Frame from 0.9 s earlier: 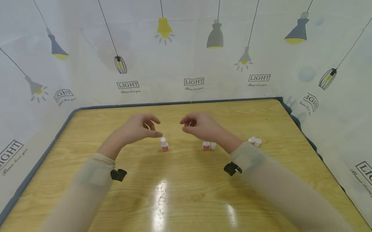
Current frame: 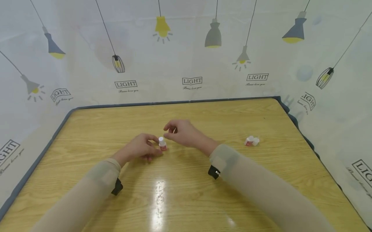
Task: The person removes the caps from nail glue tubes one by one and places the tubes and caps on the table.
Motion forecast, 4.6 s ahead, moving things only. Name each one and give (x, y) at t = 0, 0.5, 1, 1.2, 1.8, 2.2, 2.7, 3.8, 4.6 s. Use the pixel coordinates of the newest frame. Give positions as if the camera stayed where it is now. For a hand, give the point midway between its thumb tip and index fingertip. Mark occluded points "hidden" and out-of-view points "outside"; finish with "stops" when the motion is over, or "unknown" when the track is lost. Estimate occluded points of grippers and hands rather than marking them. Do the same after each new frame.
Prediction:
right hand: (166, 133) (162, 137) (162, 140) stops

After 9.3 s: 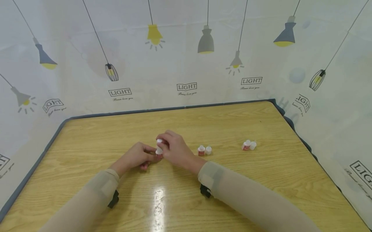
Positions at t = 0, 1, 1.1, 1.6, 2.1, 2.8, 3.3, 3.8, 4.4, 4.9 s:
white nail glue cap: (159, 141) (160, 140) (160, 139) (159, 141) (157, 144) (158, 140) (167, 140) (169, 141) (167, 151) (169, 153)
right hand: (159, 141) (161, 139) (161, 139) (159, 140) (158, 143) (158, 140) (168, 140) (167, 140) (168, 150) (170, 154)

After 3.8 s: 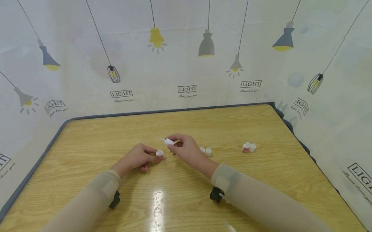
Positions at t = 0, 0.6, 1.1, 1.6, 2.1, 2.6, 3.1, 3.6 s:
white nail glue cap: (169, 142) (168, 152) (169, 154) stops
right hand: (168, 141) (168, 152) (170, 156) (169, 157) (168, 156) (169, 156) (168, 156) (171, 152)

